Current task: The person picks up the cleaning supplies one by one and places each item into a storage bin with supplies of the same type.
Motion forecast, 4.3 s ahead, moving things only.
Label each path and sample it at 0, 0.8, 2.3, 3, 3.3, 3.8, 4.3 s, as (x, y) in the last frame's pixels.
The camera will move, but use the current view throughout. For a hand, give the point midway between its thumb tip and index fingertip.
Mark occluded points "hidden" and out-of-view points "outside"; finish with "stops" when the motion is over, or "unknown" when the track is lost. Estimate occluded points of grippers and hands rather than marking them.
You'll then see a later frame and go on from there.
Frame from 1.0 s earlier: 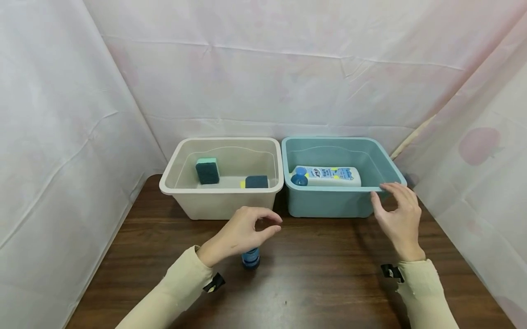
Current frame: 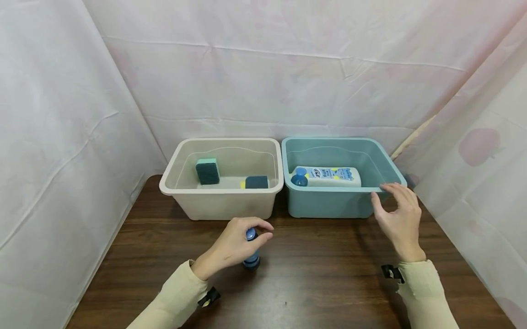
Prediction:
small blue bottle with blue cap: (251, 250) (250, 249) (253, 248) (259, 244) (262, 243) (266, 238) (267, 233)
left hand: (272, 234) (259, 236) (261, 236) (268, 233) (271, 232) (273, 228) (275, 222)

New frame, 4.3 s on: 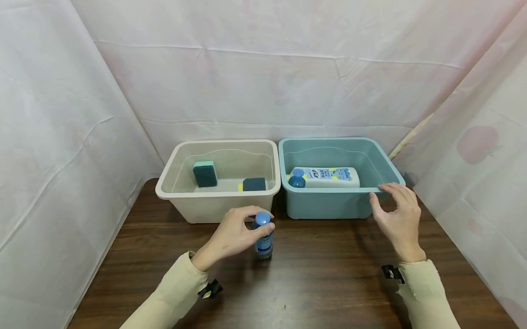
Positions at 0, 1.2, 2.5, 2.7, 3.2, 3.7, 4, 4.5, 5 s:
small blue bottle with blue cap: (263, 236) (272, 223) (280, 204) (282, 199) (283, 193) (286, 187) (290, 183) (298, 173) (303, 166)
left hand: (272, 225) (280, 212) (287, 189) (289, 186) (291, 178) (292, 169) (297, 165) (306, 154) (311, 148)

